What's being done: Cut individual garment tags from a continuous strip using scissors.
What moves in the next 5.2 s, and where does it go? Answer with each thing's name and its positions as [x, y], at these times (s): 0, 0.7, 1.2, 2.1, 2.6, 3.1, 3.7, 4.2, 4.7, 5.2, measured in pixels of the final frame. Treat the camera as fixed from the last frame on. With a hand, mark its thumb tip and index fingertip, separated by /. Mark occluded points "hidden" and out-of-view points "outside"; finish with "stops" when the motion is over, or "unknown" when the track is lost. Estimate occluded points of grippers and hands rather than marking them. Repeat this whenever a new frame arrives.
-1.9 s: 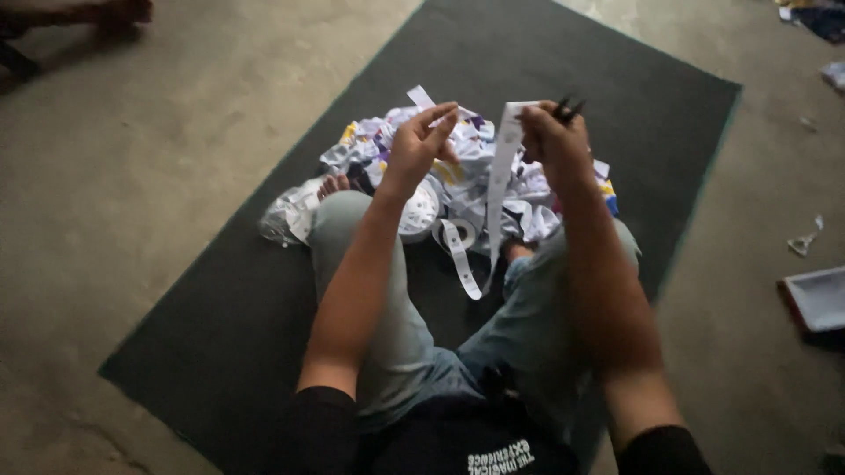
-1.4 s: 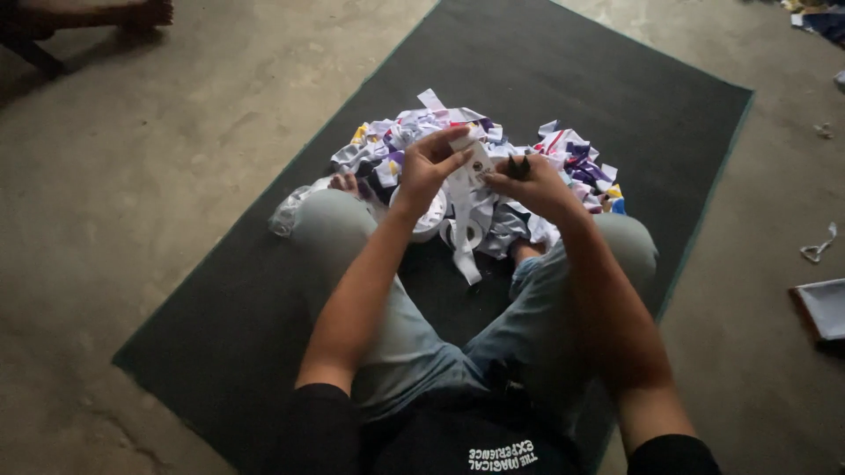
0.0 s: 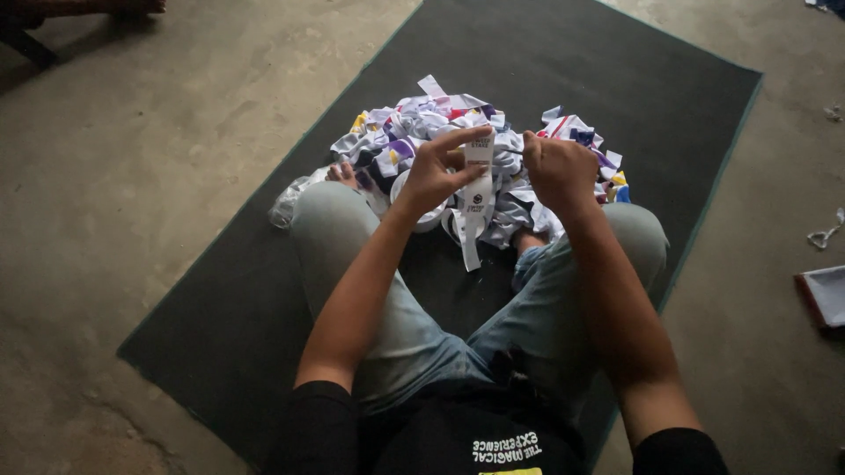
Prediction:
white printed garment tag strip: [478, 182] [491, 189] [491, 189] [492, 190] [493, 190] [495, 193] stops
small black scissors (thread snips): [520, 150] [511, 159] [511, 160] hidden hidden hidden hidden hidden hidden [547, 142]
left hand: [486, 170]/[490, 125] [498, 181]/[502, 129] [499, 181]/[502, 130] [499, 183]/[503, 132] [499, 183]/[504, 131] [501, 186]/[506, 134] [502, 185]/[507, 134] [503, 187]/[508, 134] [505, 185]/[506, 128] [506, 192]/[511, 150]
right hand: [531, 133]/[534, 162] [518, 139]/[522, 173] [517, 139]/[525, 175] [513, 143]/[525, 169] [507, 145]/[519, 167] [505, 143]/[517, 171] [504, 149]/[518, 167] [499, 150]/[518, 173] [507, 143]/[524, 161] [584, 118]/[503, 126]

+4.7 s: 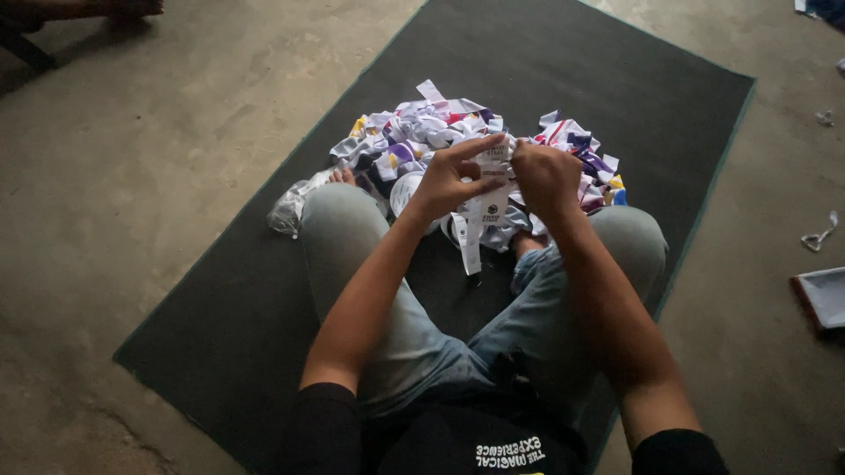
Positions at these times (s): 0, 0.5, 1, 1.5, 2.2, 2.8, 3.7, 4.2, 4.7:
white printed garment tag strip: [492, 194] [493, 200] [500, 162] [542, 187] [552, 188] [529, 184] [507, 165] [499, 160] [504, 193]
small black scissors (thread snips): hidden [543, 144] [601, 124] [666, 125] [647, 167] [597, 159] [541, 150] [536, 157] [534, 151]
left hand: [501, 186]/[502, 129] [502, 194]/[508, 152] [447, 209]/[455, 198] [439, 275]/[429, 268] [412, 218]/[392, 203] [516, 161]/[526, 130] [489, 141]/[492, 135] [475, 137]/[476, 142] [486, 153]/[492, 150]
right hand: [503, 145]/[520, 162] [579, 120]/[500, 127] [640, 114]/[550, 107] [709, 118]/[630, 98] [684, 153]/[606, 146] [571, 125]/[527, 142] [520, 146]/[516, 171] [513, 156]/[509, 174] [515, 152]/[513, 171]

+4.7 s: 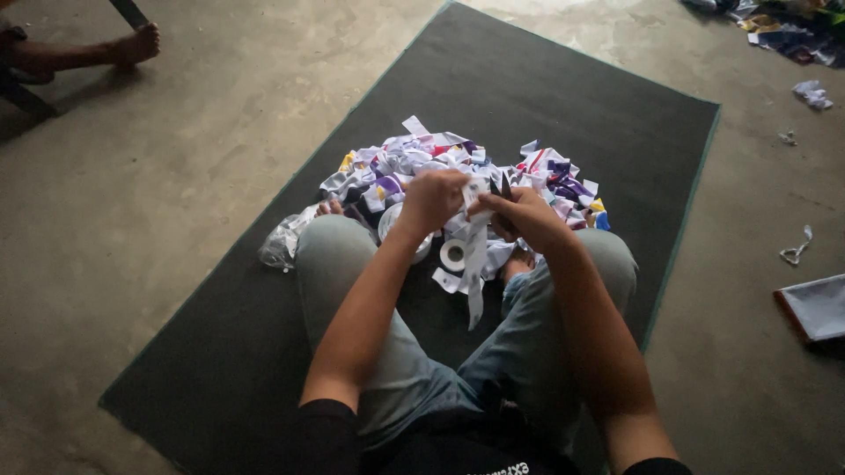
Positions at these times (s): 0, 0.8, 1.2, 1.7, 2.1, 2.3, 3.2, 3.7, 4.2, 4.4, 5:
white printed garment tag strip: [477, 231] [481, 220] [485, 229] [473, 207] [466, 209] [463, 200] [455, 224] [454, 225] [459, 223] stops
left hand: [459, 193]/[464, 190] [476, 227]/[497, 198] [476, 219]/[492, 183] [460, 178]/[467, 154] [463, 176]/[469, 158] [456, 167]/[456, 145] [482, 204]/[486, 180] [483, 200]/[486, 188] [482, 198]/[486, 190] [480, 201]/[485, 194] [477, 192]/[484, 168]
right hand: [482, 194]/[482, 211] [483, 191]/[482, 209] [488, 188]/[491, 205] [484, 196]/[480, 209] [483, 196]/[476, 207] [482, 199]/[475, 207] [492, 185]/[487, 215] [490, 182]/[480, 222] [488, 178]/[488, 213] [485, 178]/[487, 218] [523, 164]/[519, 206]

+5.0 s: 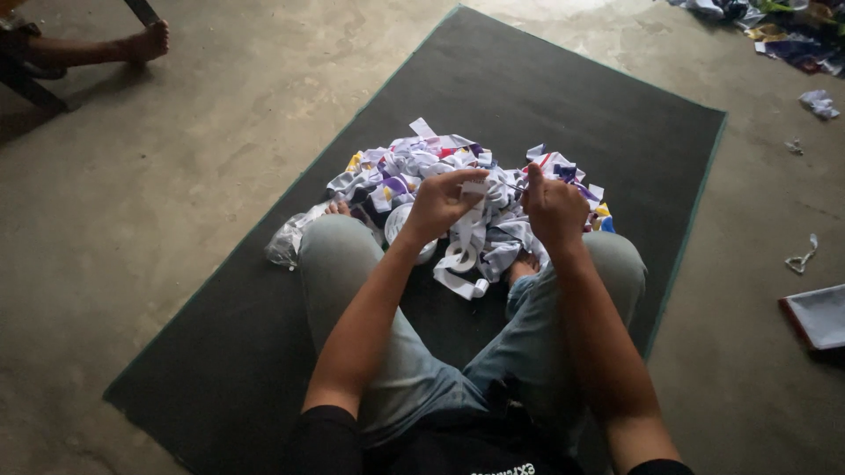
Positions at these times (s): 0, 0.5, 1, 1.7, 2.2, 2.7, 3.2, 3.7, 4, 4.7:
white printed garment tag strip: [471, 222] [489, 214] [491, 217] [491, 216] [491, 218] [491, 219] [492, 220] stops
left hand: [485, 196]/[493, 173] [497, 209]/[500, 167] [499, 212]/[502, 168] [499, 212]/[501, 167] [499, 214]/[500, 167] [499, 215]/[501, 168] [500, 215]/[504, 168] [501, 217]/[505, 170] stops
right hand: [532, 169]/[526, 210] [513, 178]/[521, 214] [513, 178]/[518, 215] [513, 180]/[521, 214] [514, 178]/[521, 215] [515, 178]/[521, 216] [514, 179]/[524, 218] stops

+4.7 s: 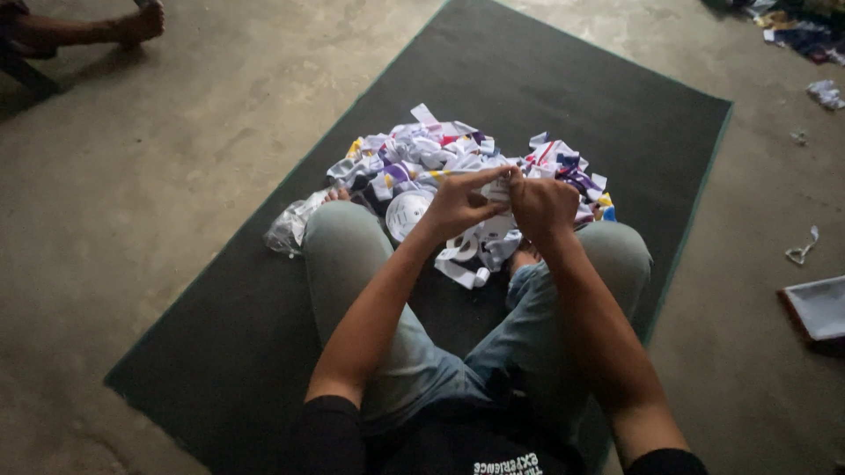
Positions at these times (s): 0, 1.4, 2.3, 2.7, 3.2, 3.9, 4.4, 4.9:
white printed garment tag strip: [495, 218] [500, 209] [512, 223] [538, 214] [553, 205] [526, 230] [504, 257] [504, 250]
small black scissors (thread snips): hidden [538, 180] [636, 184] [678, 167] [662, 191] [618, 219] [604, 217] [592, 215]
left hand: [510, 209]/[512, 161] [508, 209]/[512, 164] [422, 294]/[421, 287] [419, 305]/[416, 295] [418, 255]/[413, 249] [413, 246]/[407, 242] [522, 249]/[532, 203] [533, 249]/[539, 224]
right hand: [513, 172]/[526, 207] [565, 161]/[517, 159] [674, 167]/[597, 142] [712, 154]/[640, 122] [702, 182]/[626, 150] [651, 214]/[581, 198] [580, 235]/[531, 232] [578, 230]/[531, 230]

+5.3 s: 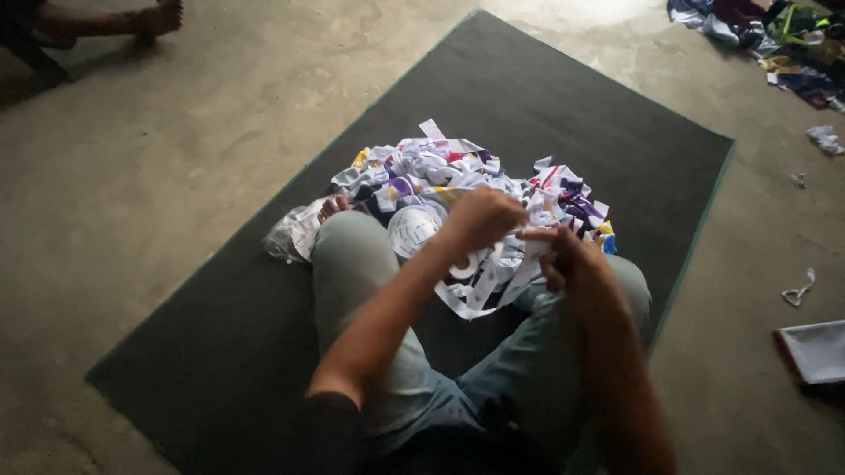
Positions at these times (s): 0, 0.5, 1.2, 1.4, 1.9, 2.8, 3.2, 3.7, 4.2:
white printed garment tag strip: [518, 270] [518, 226] [499, 223] [497, 223] [498, 233] [517, 228] [521, 233] [516, 260] [513, 234]
small black scissors (thread snips): [576, 234] [571, 163] [545, 174] [547, 172] [566, 167] [564, 176] stops
left hand: [515, 223]/[516, 224] [496, 190]/[495, 175] [514, 192]/[501, 159] [516, 195]/[500, 157] [510, 209]/[500, 169] [514, 208]/[503, 156] [517, 216]/[506, 161] [520, 223]/[509, 163] [518, 222]/[502, 161]
right hand: [566, 228]/[528, 236] [558, 161]/[524, 168] [538, 179]/[506, 177] [539, 175]/[507, 174] [552, 166]/[517, 169] [531, 183]/[520, 170] [522, 187]/[514, 166] [522, 192]/[517, 172] [522, 180]/[519, 159]

